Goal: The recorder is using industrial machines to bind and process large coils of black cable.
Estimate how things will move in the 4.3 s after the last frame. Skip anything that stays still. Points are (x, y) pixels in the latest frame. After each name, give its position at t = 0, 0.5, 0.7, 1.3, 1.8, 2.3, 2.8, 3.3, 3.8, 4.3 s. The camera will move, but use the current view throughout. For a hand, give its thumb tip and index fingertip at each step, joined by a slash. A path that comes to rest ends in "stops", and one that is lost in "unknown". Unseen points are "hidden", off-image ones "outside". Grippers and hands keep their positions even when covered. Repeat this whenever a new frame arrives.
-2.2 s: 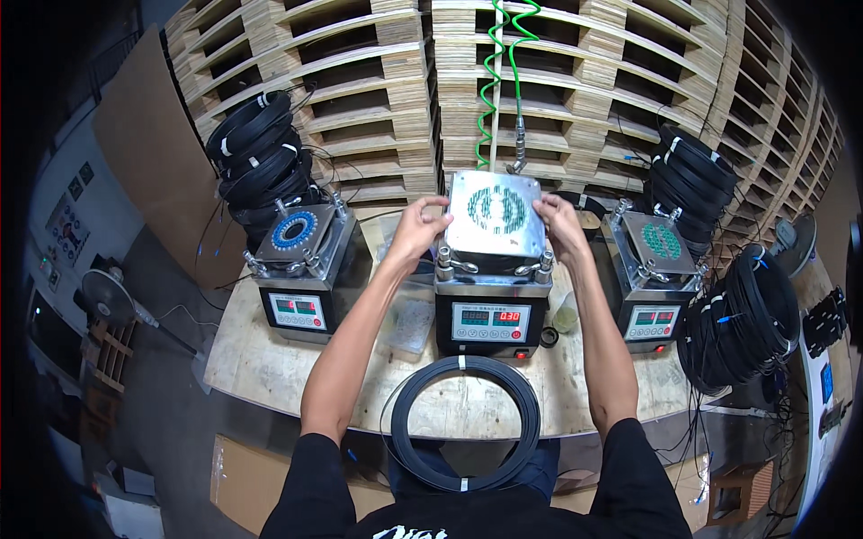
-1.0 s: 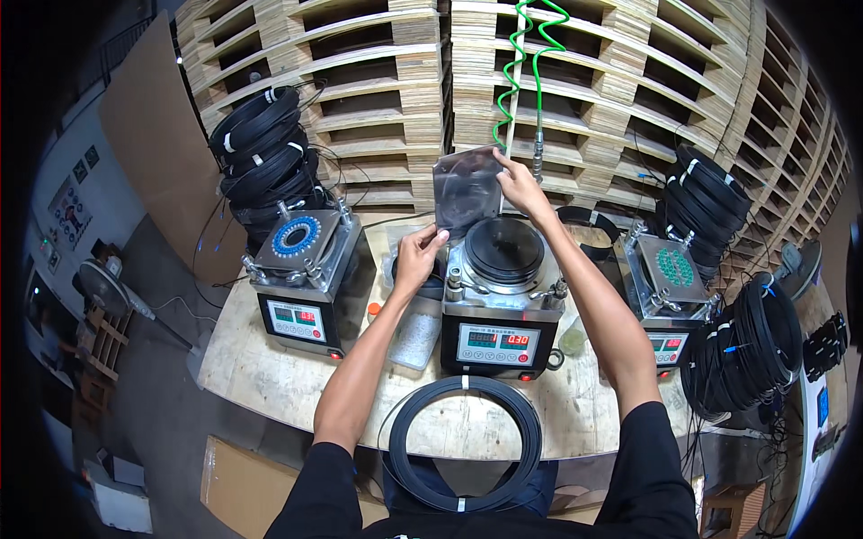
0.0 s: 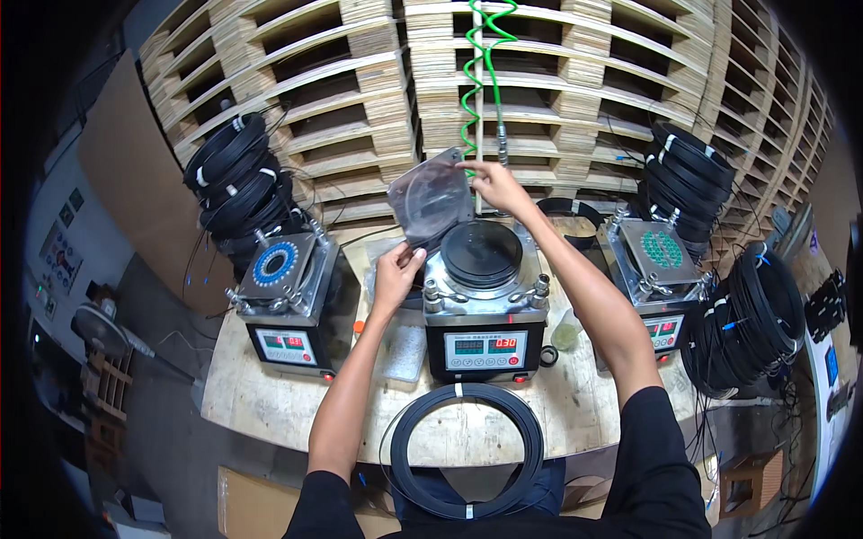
square metal plate with green connectors: (431, 198) (455, 193) (452, 196) (441, 198) stops
metal spray gun on green hose: (502, 146) (519, 158) (521, 156) (557, 267) (514, 296) (512, 280) (450, 180) (492, 223) (648, 294) (646, 337)
round black polishing pad: (481, 251) (481, 251) (481, 251) (481, 251) (481, 251) (481, 251) (481, 251) (481, 251) (481, 251) (504, 254)
left hand: (426, 251)/(425, 250) (440, 247)/(427, 265) (431, 251)/(416, 268) (433, 243)/(431, 243) (435, 243)/(432, 241) (436, 244)/(434, 240) (437, 243)/(434, 243) (434, 245)/(431, 245) (447, 235)/(433, 220) (505, 271)/(506, 258)
right hand: (483, 182)/(464, 162) (511, 171)/(514, 149) (499, 170)/(507, 159) (546, 217)/(540, 199) (533, 229)/(530, 213) (528, 233)/(528, 223) (484, 144)/(480, 137) (506, 185)/(505, 185) (609, 263)/(601, 250) (596, 306)/(590, 296)

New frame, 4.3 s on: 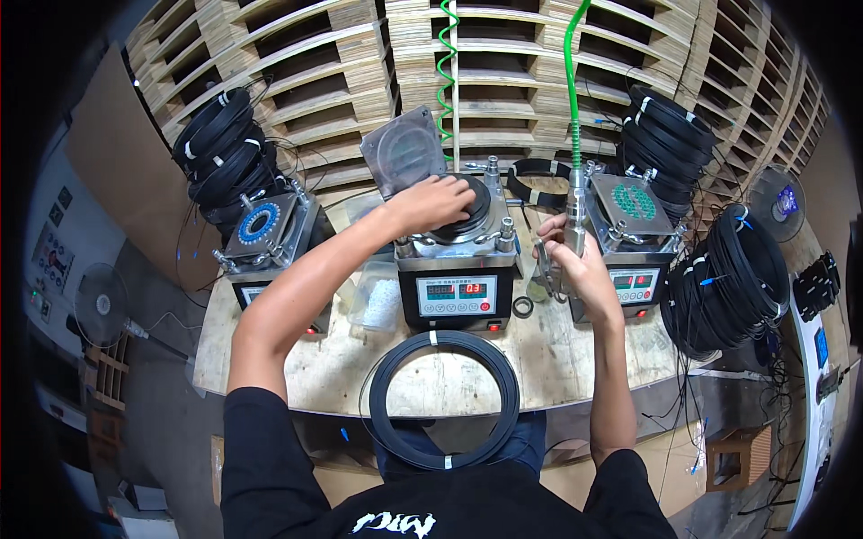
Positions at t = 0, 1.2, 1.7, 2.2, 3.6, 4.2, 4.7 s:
metal spray gun on green hose: (572, 239) (509, 161) (507, 162) (574, 188) (491, 110) (468, 111) (468, 111)
round black polishing pad: (462, 203) (407, 153) (423, 165) (455, 199) stops
clear plastic bottle with blue cap: (539, 284) (539, 284) (539, 284) (539, 284) (539, 284) (545, 274) (534, 198)
left hand: (464, 219)/(465, 207) (419, 185)/(418, 162) (412, 183)/(411, 162) (432, 222)/(446, 205) (397, 194)/(383, 204) (384, 188)/(376, 199) (390, 192)/(379, 202)
right hand: (549, 243)/(543, 234) (499, 168)/(500, 160) (496, 162)/(496, 150) (556, 191)/(551, 175) (476, 110)/(486, 108) (538, 272)/(563, 254) (525, 223)/(542, 189)

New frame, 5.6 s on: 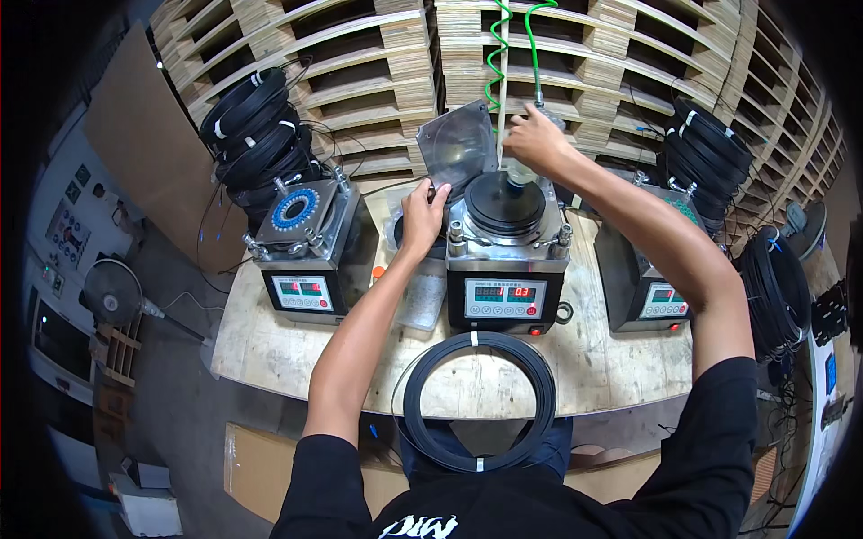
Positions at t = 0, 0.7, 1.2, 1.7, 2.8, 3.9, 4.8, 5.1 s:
square metal plate with green connectors: (456, 147) (449, 147) (451, 147) (452, 145) (458, 149) (504, 196) (502, 201) (496, 200)
clear plastic bottle with blue cap: (525, 162) (524, 167) (535, 191) (593, 283) (586, 299) stops
left hand: (444, 186)/(432, 196) (442, 187)/(430, 197) (444, 186)/(431, 198) (437, 185)/(432, 187) (449, 190)/(438, 195) (462, 214)/(454, 193) (456, 217)/(453, 198) (444, 216)/(447, 206)
right hand: (512, 153)/(513, 152) (517, 159)/(521, 159) (547, 209)/(543, 172) (575, 284)/(599, 265) (427, 107)/(442, 119) (548, 202)/(548, 179) (541, 208)/(543, 188) (551, 210)/(548, 199)

